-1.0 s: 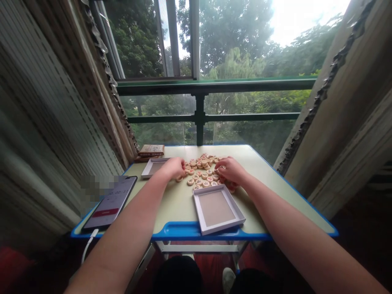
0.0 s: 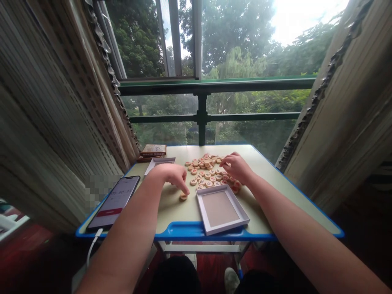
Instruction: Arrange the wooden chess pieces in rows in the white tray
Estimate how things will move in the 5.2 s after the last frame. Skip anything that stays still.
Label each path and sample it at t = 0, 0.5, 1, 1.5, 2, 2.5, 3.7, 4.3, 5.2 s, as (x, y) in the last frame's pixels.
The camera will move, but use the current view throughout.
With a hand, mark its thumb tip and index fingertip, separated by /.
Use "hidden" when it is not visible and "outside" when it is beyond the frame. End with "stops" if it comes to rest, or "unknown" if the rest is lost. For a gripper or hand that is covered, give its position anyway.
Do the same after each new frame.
round wooden chess piece with red character: (183, 197) (183, 183) (190, 180) stops
left hand: (188, 195)/(180, 186) (183, 183)/(184, 180) (189, 175)/(190, 174) (181, 176)/(183, 173) (182, 171)/(186, 172) (188, 175)/(190, 174) (190, 170)/(189, 169) (188, 165)/(184, 170) (195, 167)/(195, 166)
right hand: (224, 164)/(219, 167) (223, 164)/(219, 168) (223, 166)/(218, 169) (221, 167)/(216, 171) (221, 166)/(217, 170) (218, 166)/(212, 164) (210, 166)/(205, 164) (209, 168)/(203, 163) (206, 167)/(205, 165)

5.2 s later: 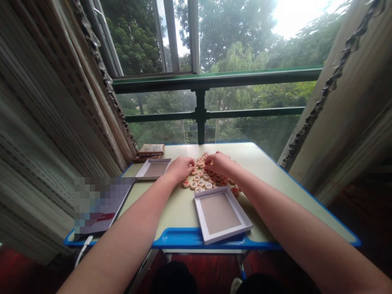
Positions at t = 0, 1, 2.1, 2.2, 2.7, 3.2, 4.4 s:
left hand: (194, 167)/(194, 166) (186, 160)/(187, 164) (199, 162)/(200, 161) (203, 165)/(204, 160) (199, 164)/(197, 169) (201, 168)/(202, 167) (201, 168)/(200, 171)
right hand: (205, 167)/(205, 165) (216, 163)/(217, 167) (213, 162)/(213, 160) (219, 166)/(217, 160) (228, 169)/(225, 168) (213, 161)/(214, 160) (215, 160)/(217, 164)

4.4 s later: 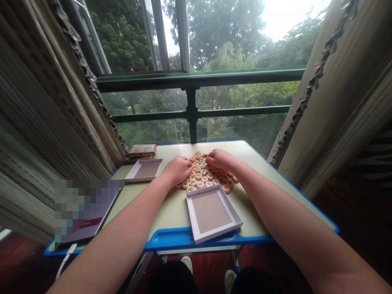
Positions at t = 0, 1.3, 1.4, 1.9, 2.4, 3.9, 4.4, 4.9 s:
left hand: (193, 166)/(192, 169) (194, 167)/(192, 171) (194, 167)/(193, 171) (188, 161)/(190, 159) (198, 162)/(196, 161) stops
right hand: (206, 158)/(209, 162) (205, 160)/(205, 158) (206, 158)/(205, 156) (210, 157)/(210, 158) (209, 157)/(209, 158) (201, 157)/(200, 156) (205, 154)/(206, 151) (196, 159)/(195, 155)

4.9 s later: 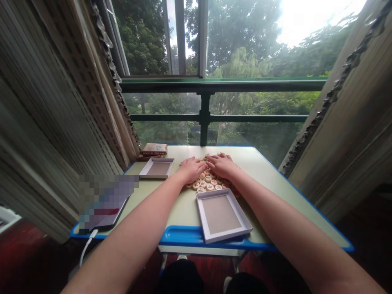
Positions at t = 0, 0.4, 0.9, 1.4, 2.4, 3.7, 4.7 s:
left hand: (207, 164)/(205, 164) (207, 163)/(204, 160) (202, 160)/(203, 160) (205, 162)/(203, 164) (196, 158)/(197, 160) (192, 153)/(192, 158) (195, 156)/(194, 161)
right hand: (206, 162)/(205, 158) (211, 161)/(210, 162) (211, 160)/(209, 160) (208, 162)/(208, 159) (210, 161)/(211, 158) (225, 159)/(224, 158) (231, 156)/(230, 156)

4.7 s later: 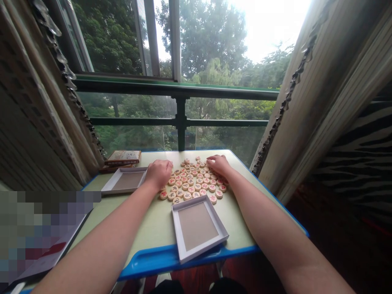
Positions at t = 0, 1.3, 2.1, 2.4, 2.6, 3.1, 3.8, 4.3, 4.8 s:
right hand: (208, 160)/(208, 160) (209, 168)/(210, 167) (214, 166)/(209, 163) (210, 167)/(208, 166) (206, 170)/(210, 171) (208, 171)/(206, 168) (208, 179)/(209, 177) (208, 176)/(206, 173) (212, 174)/(214, 175)

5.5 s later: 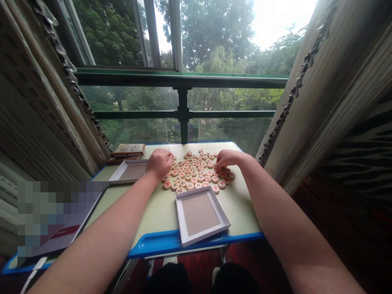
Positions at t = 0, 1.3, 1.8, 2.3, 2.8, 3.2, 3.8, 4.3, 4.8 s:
left hand: (171, 156)/(173, 158) (172, 157)/(174, 160) (169, 157)/(173, 159) (170, 158)/(175, 158) (173, 157)/(174, 156) (183, 182)/(176, 167) (179, 186)/(177, 171) (180, 185)/(178, 168) (187, 188)/(180, 167)
right hand: (216, 170)/(219, 168) (216, 164)/(215, 164) (189, 154)/(189, 154) (198, 159)/(200, 155) (212, 176)/(212, 167) (201, 186)/(198, 180) (207, 186)/(198, 190) (218, 167)/(216, 162) (209, 181)/(204, 176)

